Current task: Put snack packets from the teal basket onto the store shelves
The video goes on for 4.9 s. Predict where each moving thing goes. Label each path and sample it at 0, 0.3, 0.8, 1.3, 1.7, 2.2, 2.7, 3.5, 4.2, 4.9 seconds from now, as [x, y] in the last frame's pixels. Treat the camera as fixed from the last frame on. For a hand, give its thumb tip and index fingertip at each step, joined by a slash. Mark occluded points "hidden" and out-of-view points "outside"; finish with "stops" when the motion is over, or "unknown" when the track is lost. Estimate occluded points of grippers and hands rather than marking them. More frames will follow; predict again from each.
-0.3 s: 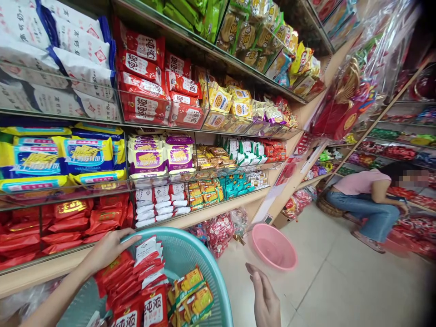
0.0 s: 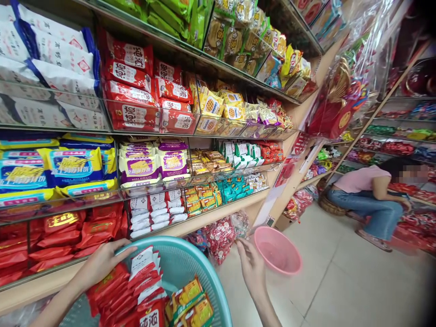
teal plastic basket: [151, 292] [157, 283] [156, 279] [155, 281] [151, 292] outside outside stops
orange and green snack packet: hidden hidden hidden [206, 187] [205, 191] [210, 218] [204, 314] [194, 317] [196, 314] outside
right hand: [239, 244]/[235, 239] [216, 194]/[215, 194] [211, 184]/[210, 184] [211, 185]/[209, 185] [212, 187]/[210, 189] [222, 217]/[223, 220] [217, 298]/[222, 309] [205, 301]/[209, 311] [212, 298]/[211, 304] outside/[183, 283]

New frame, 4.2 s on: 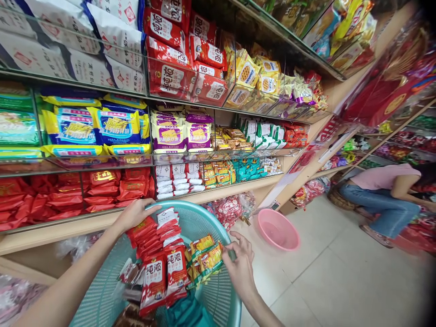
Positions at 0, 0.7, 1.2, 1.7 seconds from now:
right hand: [225, 250]/[224, 254] [222, 286]/[203, 236] [214, 287]/[190, 234] [213, 285]/[190, 238]

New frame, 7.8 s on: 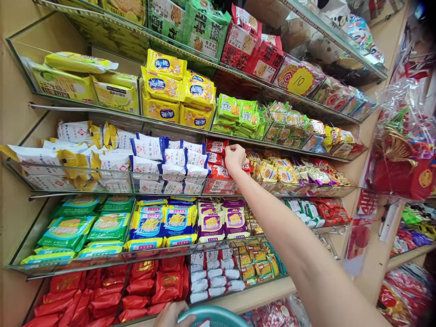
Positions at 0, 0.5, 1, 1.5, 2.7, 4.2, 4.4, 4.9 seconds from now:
teal plastic basket: hidden [213, 321] [217, 326] outside outside outside outside outside
large red snack packet with white label: [217, 146] [217, 147] [223, 147] [242, 171] outside outside outside outside
right hand: [229, 147]/[226, 150] [225, 146]/[223, 151] [234, 145]/[233, 148] [251, 161]/[252, 165] outside outside outside outside

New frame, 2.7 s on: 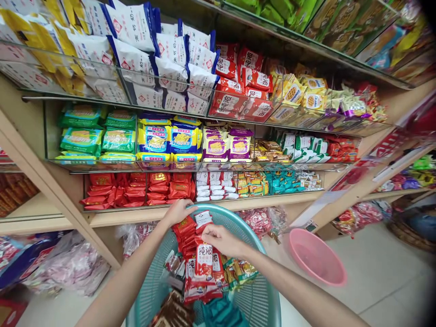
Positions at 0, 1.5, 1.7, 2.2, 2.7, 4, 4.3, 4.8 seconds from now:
teal plastic basket: [204, 277] [206, 283] [207, 283] [205, 275] [207, 266] [210, 246] [209, 247] [207, 251]
large red snack packet with white label: [204, 258] [197, 270] [193, 277] [192, 284] [192, 285] [196, 265] stops
right hand: [201, 237]/[205, 242] [193, 258]/[191, 246] [190, 309]/[180, 253] [193, 311]/[178, 255] [194, 315]/[180, 257] [204, 182]/[203, 173] [201, 181]/[201, 173] [200, 182]/[200, 174]

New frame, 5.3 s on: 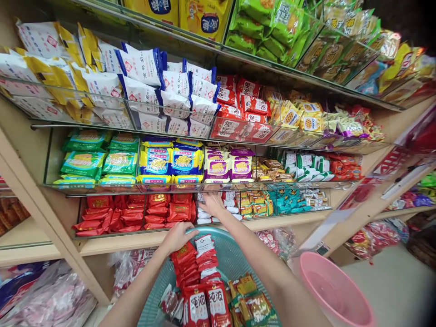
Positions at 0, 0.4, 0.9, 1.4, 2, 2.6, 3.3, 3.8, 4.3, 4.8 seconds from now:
teal plastic basket: [210, 283] [212, 283] [212, 283] [211, 278] [211, 280] [213, 283] [214, 282] [214, 290] stops
small white and red snack packet: hidden hidden hidden hidden hidden [205, 200] [212, 200] [218, 206] [218, 237] [209, 244]
right hand: [199, 202]/[202, 194] [209, 204]/[209, 193] [206, 203]/[206, 193] [199, 201]/[204, 193] [200, 203]/[203, 193] [205, 204]/[203, 196] [207, 207]/[204, 203] [218, 210]/[221, 202] [216, 238]/[215, 229] [207, 240]/[207, 236]

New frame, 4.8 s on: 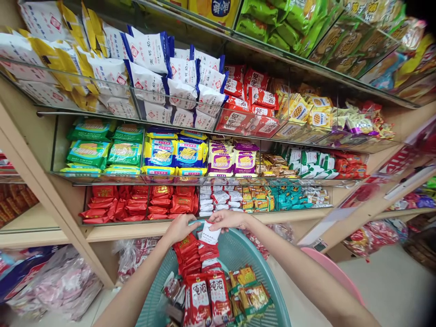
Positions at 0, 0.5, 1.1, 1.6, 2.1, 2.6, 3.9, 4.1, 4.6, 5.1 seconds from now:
teal plastic basket: [214, 280] [214, 281] [213, 280] [213, 279] [214, 266] [212, 262] stops
small white and red snack packet: hidden hidden hidden [233, 196] [221, 195] [211, 191] [212, 187] [211, 187] [208, 187] [207, 188]
right hand: [209, 231]/[209, 228] [204, 231]/[206, 228] [207, 250]/[204, 230] [221, 213]/[219, 204] [224, 198]/[220, 191] [213, 192]/[212, 189] [205, 186]/[206, 186] [204, 187]/[205, 186] [207, 187]/[209, 190] [205, 186]/[207, 191]

